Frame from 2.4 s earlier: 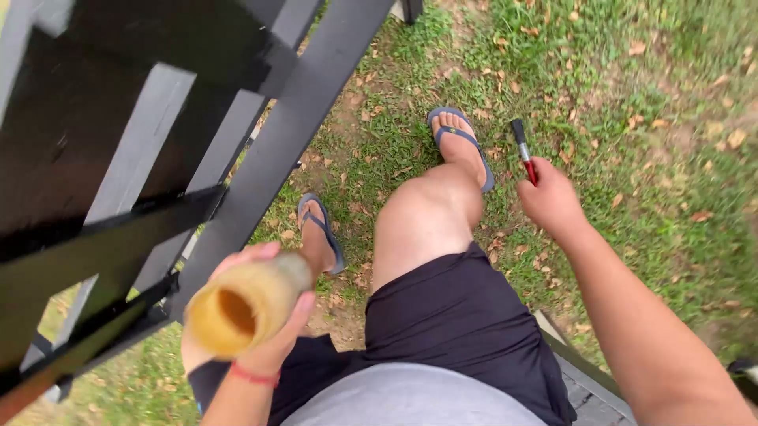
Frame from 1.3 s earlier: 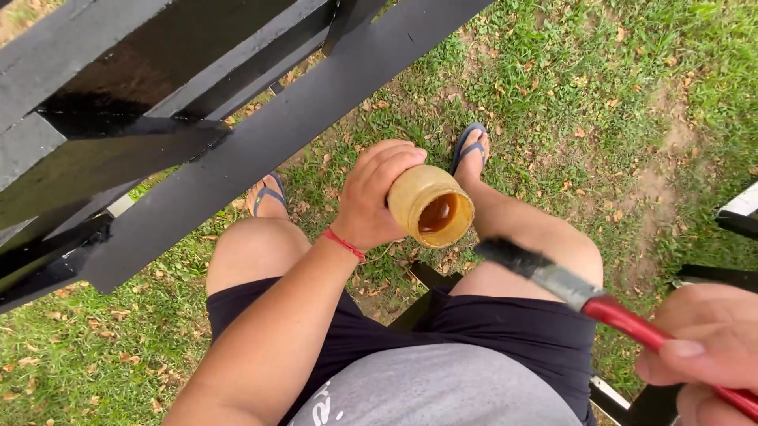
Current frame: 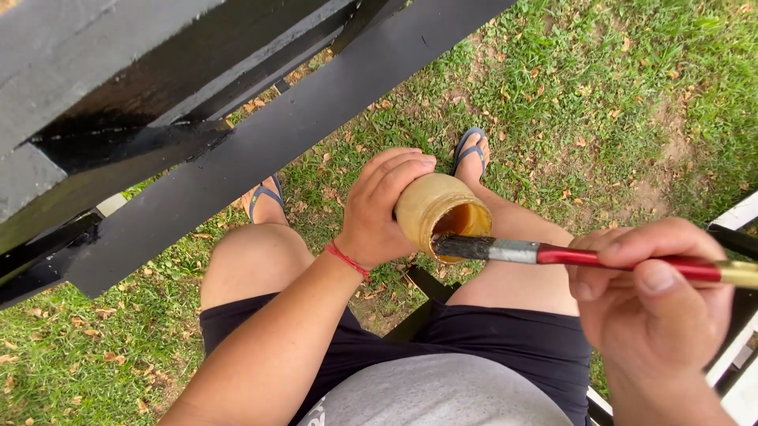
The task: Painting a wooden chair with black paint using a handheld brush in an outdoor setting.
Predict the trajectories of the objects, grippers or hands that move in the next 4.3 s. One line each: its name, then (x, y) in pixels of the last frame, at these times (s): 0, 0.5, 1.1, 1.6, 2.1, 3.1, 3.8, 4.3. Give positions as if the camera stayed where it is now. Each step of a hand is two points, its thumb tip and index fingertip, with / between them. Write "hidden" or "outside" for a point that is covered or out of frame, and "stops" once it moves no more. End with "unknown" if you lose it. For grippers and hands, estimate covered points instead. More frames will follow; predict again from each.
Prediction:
red-handled paintbrush: (557, 254) (560, 237) (574, 143) (431, 80) (426, 81) (441, 85) (446, 76) (450, 59)
yellowish open jar: (441, 215) (462, 197) (443, 163) (404, 152) (407, 147) (434, 145) (450, 137) (444, 141)
left hand: (451, 219)/(430, 167) (465, 208)/(445, 156) (453, 187)/(426, 136) (405, 183)/(372, 138) (402, 182)/(368, 136) (412, 187)/(380, 140) (417, 183)/(390, 139) (414, 182)/(386, 137)
right hand: (648, 274)/(616, 257) (620, 259)/(600, 237) (604, 147)/(587, 144) (459, 87)/(436, 82) (448, 88)/(430, 80) (453, 92)/(446, 82) (456, 88)/(454, 76) (464, 73)/(461, 59)

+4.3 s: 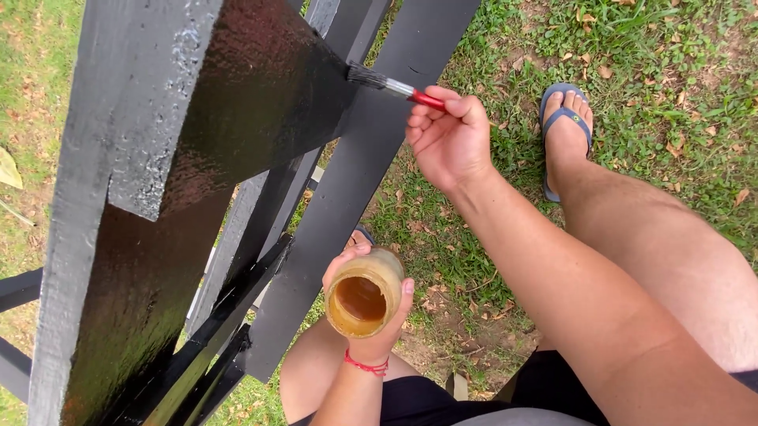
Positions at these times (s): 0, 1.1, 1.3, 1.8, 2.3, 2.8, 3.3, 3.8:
red-handled paintbrush: (420, 98) (405, 118) (386, 120) (462, 117) (496, 130) (440, 139) (428, 156) (375, 128)
yellowish open jar: (365, 295) (364, 300) (355, 299) (319, 255) (324, 206) (325, 209) stops
left hand: (409, 281)/(354, 255) (409, 288)/(349, 261) (400, 285)/(336, 262) (363, 248)/(316, 243) (365, 200)/(310, 195) (362, 210)/(294, 196) (358, 394)/(344, 359) (326, 375)/(327, 358)
right hand: (446, 101)/(432, 91) (423, 117)/(410, 110) (412, 120)/(392, 113) (491, 117)/(475, 111) (533, 128)/(509, 123) (469, 143)/(456, 135) (428, 168)/(432, 169) (379, 128)/(383, 144)

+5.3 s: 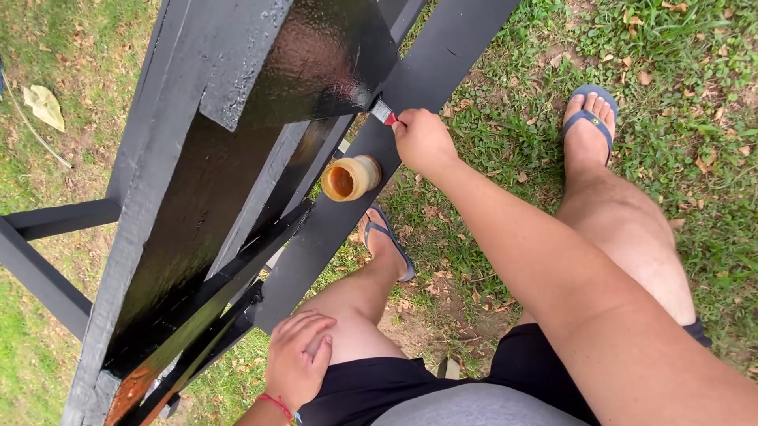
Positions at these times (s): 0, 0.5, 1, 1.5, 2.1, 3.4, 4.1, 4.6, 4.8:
red-handled paintbrush: (392, 121) (415, 127) (397, 117) (451, 151) (390, 114) (409, 123) (396, 125) (409, 133) (397, 121)
left hand: (325, 337)/(334, 326) (333, 332)/(342, 322) (331, 335)/(340, 324) (340, 327)/(349, 316) (342, 331)/(349, 319) (337, 329)/(345, 318) (344, 328)/(352, 316) stops
right hand: (400, 123)/(405, 142) (416, 127)/(418, 142) (400, 116)/(399, 128) (458, 150)/(484, 182) (392, 113)/(429, 146) (409, 122)/(420, 141) (399, 129)/(394, 142) (412, 136)/(409, 151) (400, 118)/(398, 137)

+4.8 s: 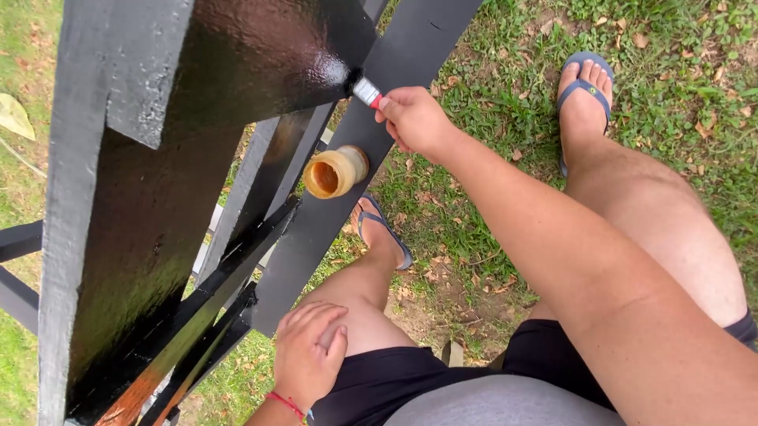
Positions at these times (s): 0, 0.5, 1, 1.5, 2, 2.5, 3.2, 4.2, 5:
red-handled paintbrush: (379, 103) (382, 115) (415, 115) (373, 104) (452, 99) (400, 65) (404, 68) (423, 82) (422, 72)
right hand: (382, 100)/(381, 122) (385, 115)/(396, 131) (418, 114)/(429, 126) (381, 107)/(395, 130) (461, 99)/(459, 131) (410, 64)/(450, 104) (409, 66)/(430, 94) (436, 89)/(426, 104) (428, 79)/(430, 100)

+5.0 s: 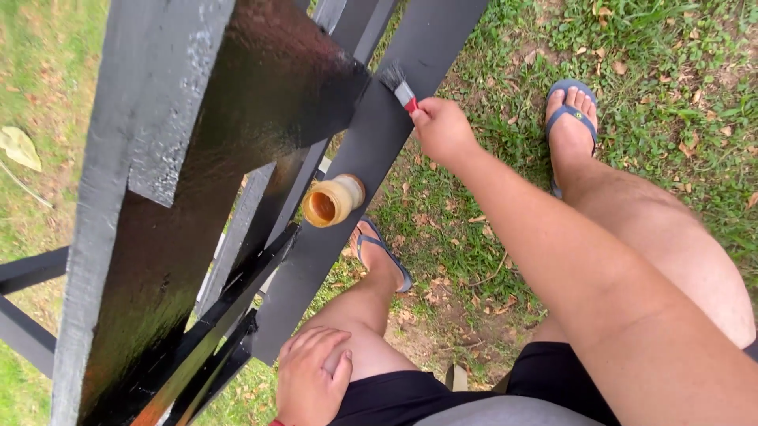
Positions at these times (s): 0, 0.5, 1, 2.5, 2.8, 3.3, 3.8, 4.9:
red-handled paintbrush: (412, 106) (367, 146) (403, 87) (425, 77) (393, 95) (415, 90) (401, 98) (402, 115)
left hand: (345, 354)/(348, 338) (345, 353)/(349, 339) (347, 348)/(352, 334) (349, 348)/(351, 332) (345, 348)/(350, 334) (347, 345)/(352, 331) (344, 344)/(350, 330) (345, 337)/(353, 325)
right hand: (419, 113)/(421, 132) (374, 155)/(376, 167) (406, 91)/(409, 107) (429, 90)/(425, 103) (400, 106)/(405, 122) (423, 95)/(409, 111) (397, 104)/(406, 122) (411, 121)/(411, 142)

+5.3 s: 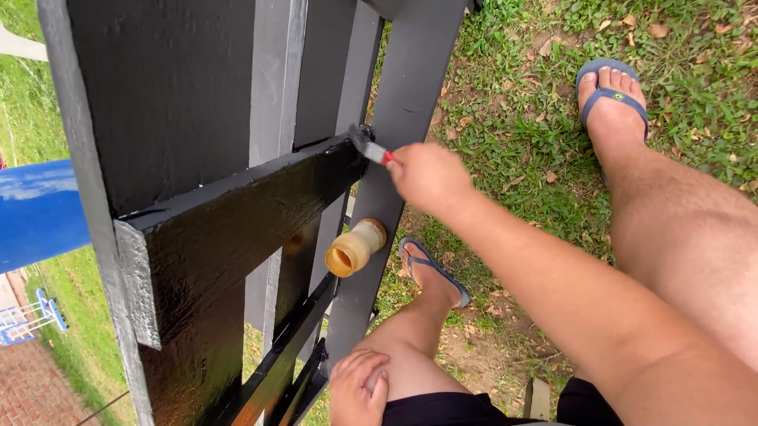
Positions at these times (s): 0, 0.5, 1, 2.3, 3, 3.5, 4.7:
red-handled paintbrush: (388, 157) (392, 138) (393, 142) (412, 121) (383, 146) (323, 178) (315, 212)
right hand: (391, 162)/(398, 178) (417, 143)/(403, 145) (407, 137)/(390, 145) (430, 117)/(412, 126) (411, 148)/(399, 151) (342, 189)/(350, 191) (324, 222)/(356, 224)

